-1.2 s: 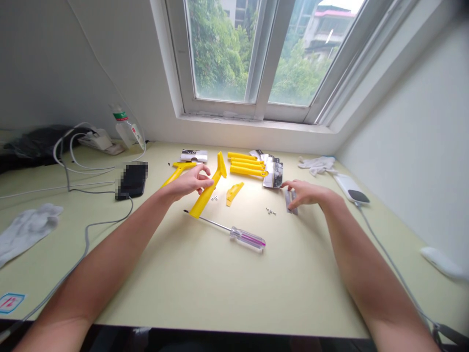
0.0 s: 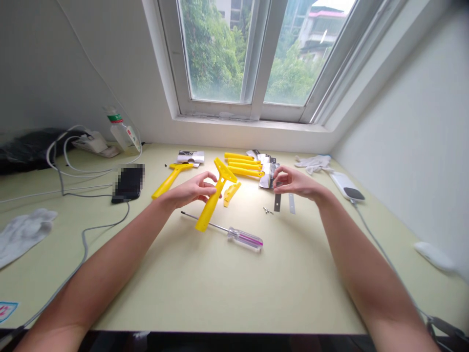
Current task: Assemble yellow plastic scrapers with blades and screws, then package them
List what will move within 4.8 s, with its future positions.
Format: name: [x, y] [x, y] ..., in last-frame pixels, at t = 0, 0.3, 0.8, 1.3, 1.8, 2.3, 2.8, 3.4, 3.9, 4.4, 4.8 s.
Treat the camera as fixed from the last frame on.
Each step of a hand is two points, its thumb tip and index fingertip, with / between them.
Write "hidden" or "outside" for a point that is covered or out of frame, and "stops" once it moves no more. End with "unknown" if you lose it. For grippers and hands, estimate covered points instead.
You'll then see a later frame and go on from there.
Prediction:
yellow plastic scraper handle: [213, 199] [223, 218] [226, 232] [227, 231] [223, 239] [212, 226] [206, 213] [211, 222] [216, 231] [218, 237] [217, 236]
metal scraper blade: [278, 201] [266, 198] [256, 205] [248, 196] [242, 196] [224, 191] [207, 184] [218, 189] [230, 193] [232, 197] [234, 198]
yellow plastic clamp plate: [229, 196] [229, 196] [229, 196] [229, 196] [229, 196] [229, 196] [229, 196] [248, 193] [248, 181] [243, 192] [244, 190]
left hand: [218, 189]/[216, 184] [231, 214]/[238, 203] [232, 225]/[245, 217] [233, 222]/[246, 216] [231, 229]/[242, 222] [215, 218]/[225, 209] [206, 202]/[212, 196] [213, 211]/[221, 204] [218, 221]/[229, 212] [223, 227]/[234, 217] [223, 227]/[234, 217]
right hand: [275, 190]/[275, 179] [262, 194]/[262, 176] [247, 197]/[248, 176] [241, 191]/[249, 186] [240, 196]/[243, 186] [245, 189]/[241, 189] [237, 197]/[226, 190] [248, 193]/[250, 195] [242, 189]/[246, 186] [237, 199]/[238, 192] [238, 196]/[236, 187]

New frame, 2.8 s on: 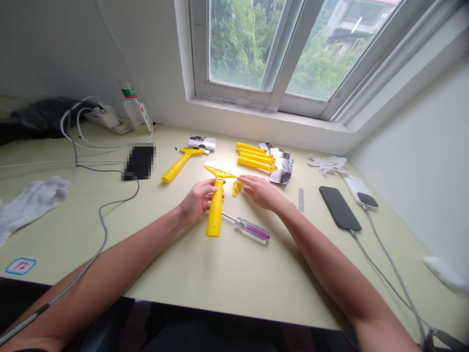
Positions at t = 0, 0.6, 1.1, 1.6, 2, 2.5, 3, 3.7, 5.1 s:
yellow plastic scraper handle: [217, 200] [222, 210] [226, 219] [228, 226] [227, 225] [227, 225] [228, 225] [228, 225] [229, 229]
metal scraper blade: [221, 171] [232, 178] [244, 183] [245, 188] [248, 189] stops
yellow plastic clamp plate: [237, 189] [262, 186] [270, 173] [261, 184] [262, 182] [284, 171] [284, 174] [297, 179] [250, 196]
left hand: [218, 189]/[224, 184] [225, 199]/[232, 193] [230, 210]/[241, 202] [234, 216]/[244, 208] [234, 216]/[245, 208] [232, 215]/[244, 207] [233, 217]/[244, 209] [233, 217]/[243, 209] [235, 220]/[246, 211]
right hand: [247, 189]/[236, 180] [259, 186]/[260, 188] [257, 180]/[260, 178] [250, 190]/[251, 184] [252, 187]/[250, 178] [275, 174]/[279, 182] [281, 174]/[274, 155] [291, 178]/[284, 179] [247, 192]/[245, 183]

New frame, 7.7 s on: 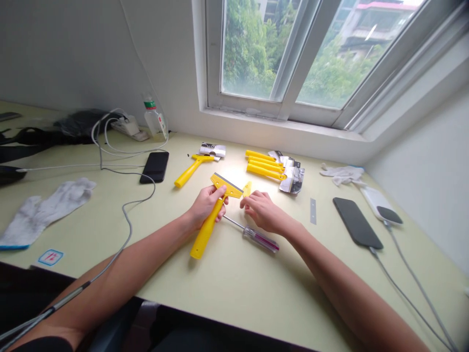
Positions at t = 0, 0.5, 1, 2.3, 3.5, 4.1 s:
yellow plastic scraper handle: [210, 219] [219, 238] [216, 255] [217, 239] [217, 238] [217, 235]
metal scraper blade: [229, 183] [248, 201] hidden [247, 204] [253, 209] [254, 208]
yellow plastic clamp plate: [226, 188] [244, 206] [245, 211] [244, 209] [249, 213] [249, 212]
small metal nut: hidden [254, 200] [244, 206] [236, 200] [240, 202] [242, 201]
small metal screw: hidden hidden hidden [287, 211] [258, 205] [248, 211]
left hand: [230, 186]/[226, 195] [247, 207]/[242, 215] [255, 217]/[247, 227] [249, 210]/[241, 219] [250, 212]/[247, 209] [250, 211]/[235, 205]
right hand: [248, 210]/[243, 211] [258, 202]/[258, 199] [247, 208]/[248, 208] [292, 211]/[289, 211] [260, 207]/[259, 209] [248, 211]/[254, 220]

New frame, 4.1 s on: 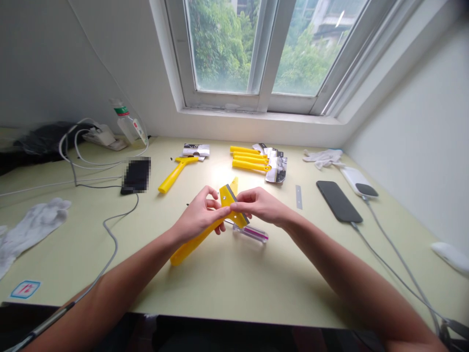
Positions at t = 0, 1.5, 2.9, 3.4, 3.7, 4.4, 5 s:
yellow plastic scraper handle: [203, 236] [213, 204] [203, 226] [197, 217] [198, 218] [201, 221] [201, 222]
metal scraper blade: [237, 202] [227, 190] [212, 181] [200, 175] [199, 175] [204, 178] [203, 179]
yellow plastic clamp plate: [233, 207] [222, 195] [212, 188] [200, 181] [199, 181] [203, 184] [203, 185]
screwdriver with clear purple handle: [239, 228] [239, 228] [239, 228] [241, 215] [280, 181] [276, 166] [274, 174]
small metal nut: [225, 198] hidden [204, 189] hidden hidden hidden hidden
small metal screw: [232, 206] [239, 187] [223, 188] [211, 181] [211, 181] [215, 185] [214, 185]
left hand: [233, 206]/[219, 202] [220, 205]/[222, 189] [219, 195]/[216, 206] [209, 186]/[204, 195] [210, 187]/[206, 197] [213, 190]/[210, 200] [214, 190]/[209, 200]
right hand: [231, 207]/[239, 215] [241, 187]/[239, 193] [239, 195]/[235, 191] [260, 219]/[251, 208] [303, 156]/[300, 158] [312, 153]/[311, 148] [295, 167]/[299, 152]

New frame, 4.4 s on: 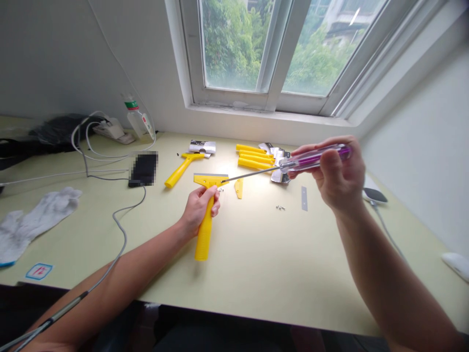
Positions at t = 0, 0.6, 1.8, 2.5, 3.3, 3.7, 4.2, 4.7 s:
screwdriver with clear purple handle: [287, 165] [286, 173] [274, 175] [275, 172] [274, 177] [272, 172] [273, 172] [285, 165]
right hand: [325, 154]/[324, 149] [306, 167]/[312, 152] [294, 174]/[294, 150] [294, 173]/[298, 146] [294, 171]/[294, 150] [291, 172]/[293, 151] [292, 173]/[295, 150] [302, 164]/[315, 141]

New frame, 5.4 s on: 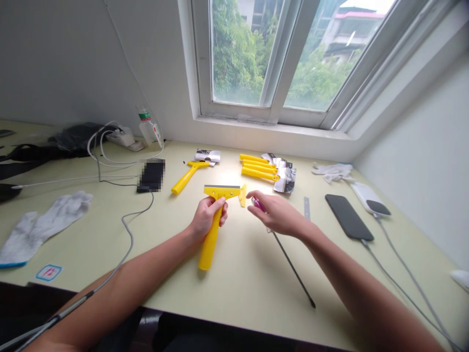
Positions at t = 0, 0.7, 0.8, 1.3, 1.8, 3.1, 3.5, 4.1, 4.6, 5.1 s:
yellow plastic scraper handle: [214, 225] [218, 241] [223, 235] [224, 237] [226, 240] [231, 232] [240, 190] [198, 199] [203, 205] [213, 215]
metal scraper blade: [222, 187] [236, 199] [239, 199] [240, 199] [239, 202] [241, 196] [242, 183] [196, 168] [206, 171] [230, 182]
yellow plastic clamp plate: [222, 193] [235, 206] [238, 206] [239, 206] [238, 209] [241, 202] [240, 187] [197, 173] [206, 177] [228, 187]
black smartphone: [152, 176] [152, 176] [152, 176] [154, 168] [160, 167] [171, 170] stops
small metal nut: hidden hidden hidden hidden hidden hidden hidden [226, 197] [229, 195] [244, 188]
left hand: [227, 199]/[223, 208] [241, 214]/[239, 227] [225, 191]/[230, 202] [168, 175]/[142, 163] [172, 176]/[146, 160] unknown
right hand: [249, 205]/[246, 200] [248, 212]/[243, 198] [250, 209]/[245, 193] [252, 209]/[247, 188] [252, 213]/[247, 189] [256, 204]/[254, 182] [260, 193]/[266, 169] [228, 194]/[228, 194] [231, 194]/[232, 197] [244, 190]/[243, 187]

